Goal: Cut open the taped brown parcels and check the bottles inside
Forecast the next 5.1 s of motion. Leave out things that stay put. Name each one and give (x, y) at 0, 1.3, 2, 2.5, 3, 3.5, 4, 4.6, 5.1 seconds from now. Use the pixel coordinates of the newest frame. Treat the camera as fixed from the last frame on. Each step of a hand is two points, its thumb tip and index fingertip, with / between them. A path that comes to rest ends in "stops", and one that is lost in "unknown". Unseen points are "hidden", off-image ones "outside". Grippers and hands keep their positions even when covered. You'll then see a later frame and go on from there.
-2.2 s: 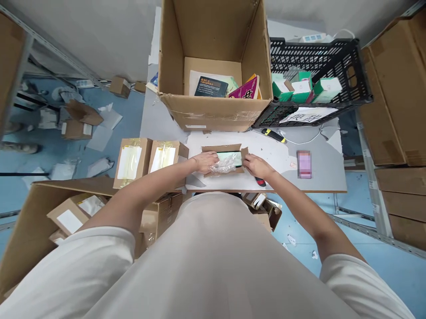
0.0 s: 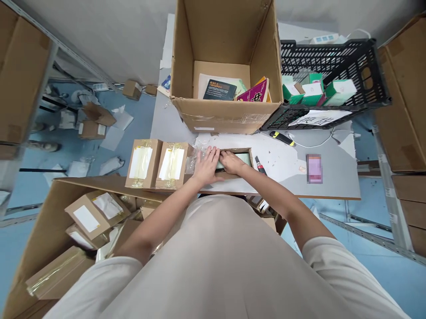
small opened brown parcel box: (234, 163) (233, 163) (235, 166) (238, 166) (231, 162) (229, 145) (233, 149) stops
green and white product box: (240, 159) (239, 163) (237, 165) (238, 166) (242, 161) (262, 149) (239, 177) (238, 178) (237, 175)
left hand: (221, 176)/(218, 148) (215, 170)/(214, 153) (226, 177)/(223, 155) (228, 177)/(225, 156) (227, 174)/(218, 152) (225, 154)/(215, 135) (239, 192)/(234, 164) (238, 189)/(237, 168) (237, 187)/(237, 168)
right hand: (224, 167)/(218, 157) (227, 169)/(216, 164) (226, 174)/(220, 164) (228, 176)/(222, 166) (249, 171)/(244, 160) (264, 165)/(272, 147) (241, 186)/(243, 174) (244, 185)/(237, 170) (244, 181)/(236, 167)

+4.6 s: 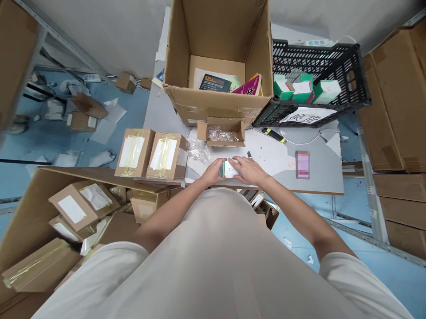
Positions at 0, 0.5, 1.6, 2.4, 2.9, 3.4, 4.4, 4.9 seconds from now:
cream white bottle: hidden hidden hidden hidden (233, 166) (238, 138) (247, 137) (244, 134)
left hand: (230, 181)/(229, 160) (229, 179)/(229, 160) (237, 173)/(232, 156) (227, 180)/(232, 159) (226, 179)/(231, 161) (233, 174)/(222, 148) (232, 164)/(236, 154) (224, 159)/(229, 156)
right hand: (235, 176)/(228, 161) (235, 171)/(228, 158) (236, 176)/(241, 169) (235, 172)/(226, 171) (242, 170)/(237, 166) (254, 119)/(256, 107) (266, 105)/(258, 99) (275, 107)/(261, 99)

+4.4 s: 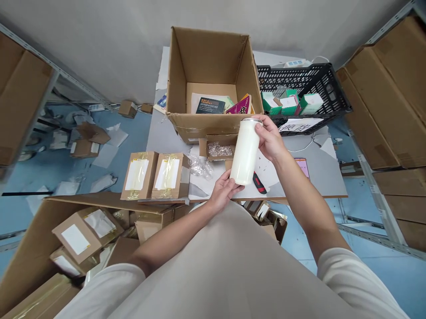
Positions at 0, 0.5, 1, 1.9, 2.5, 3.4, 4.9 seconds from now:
green and white product box: (230, 168) (230, 168) (230, 168) (230, 168) (233, 181) (232, 182) (233, 176)
cream white bottle: (245, 152) (242, 150) (236, 150) (241, 153) (251, 167) (234, 184) hidden
left hand: (234, 178)/(236, 168) (226, 175)/(231, 171) (226, 176)/(224, 163) (220, 175)/(228, 168) (237, 195)/(232, 171) (236, 194)/(233, 176) (233, 186)/(227, 169)
right hand: (258, 126)/(251, 120) (265, 127)/(253, 120) (251, 122)/(245, 119) (259, 129)/(249, 117) (263, 166)/(270, 149) (228, 189)/(238, 178) (241, 182)/(234, 177)

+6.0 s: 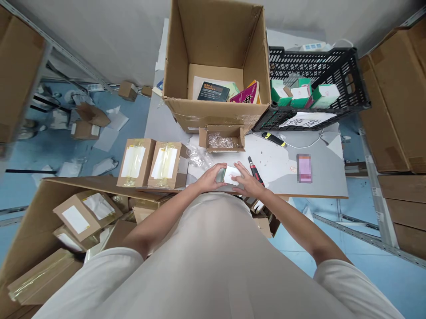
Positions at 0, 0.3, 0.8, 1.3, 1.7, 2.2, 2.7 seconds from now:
green and white product box: (230, 175) (231, 177) (237, 176) (337, 66) (291, 71) (278, 84) (278, 82)
left hand: (228, 186)/(228, 169) (218, 176)/(219, 162) (213, 154)/(220, 150) (213, 154)/(220, 150) (212, 157)/(221, 152) (211, 158)/(220, 153) (215, 154)/(222, 150)
right hand: (233, 190)/(231, 181) (233, 189)/(230, 181) (241, 186)/(238, 179) (338, 71)/(362, 54) (290, 73)/(302, 63) (272, 94)/(279, 82) (279, 107)/(288, 91)

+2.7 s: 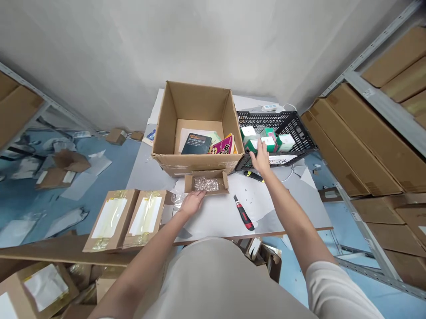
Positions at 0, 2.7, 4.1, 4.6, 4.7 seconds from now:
small opened brown parcel box: (207, 183) (281, 316) hidden hidden hidden
clear bubble wrap piece: (177, 198) (301, 306) hidden hidden hidden
taped brown parcel with white labels: (148, 218) (148, 218) (176, 210) (217, 211) (218, 210)
left hand: (201, 199)/(207, 193) (273, 269)/(279, 245) (158, 225)/(153, 216) (203, 222)/(196, 199) (203, 224)/(196, 200)
right hand: (251, 154)/(256, 142) outside (194, 202)/(197, 198) (230, 230)/(236, 223) (230, 230)/(237, 221)

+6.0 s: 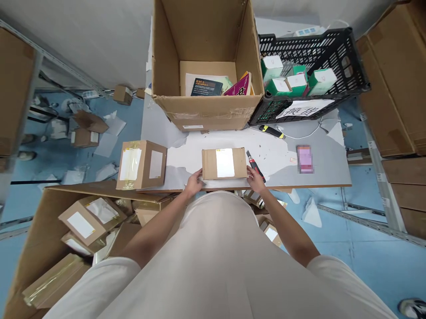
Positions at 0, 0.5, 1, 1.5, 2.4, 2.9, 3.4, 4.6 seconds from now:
red and black utility knife: (255, 166) (255, 166) (255, 166) (255, 166) (255, 166) (255, 166) (255, 166) (225, 160)
left hand: (205, 181)/(204, 169) (206, 176)/(206, 175) (210, 172)/(206, 169) (205, 182)/(206, 173) (202, 176)/(201, 167) (206, 172)/(205, 170) (211, 164)/(205, 161) (217, 172)/(222, 169)
right hand: (244, 178)/(245, 166) (245, 173)/(243, 170) (240, 171)/(240, 166) (240, 181)/(242, 168) (244, 174)/(244, 165) (242, 171)/(241, 166) (251, 160)/(246, 162) (231, 161)/(214, 157)

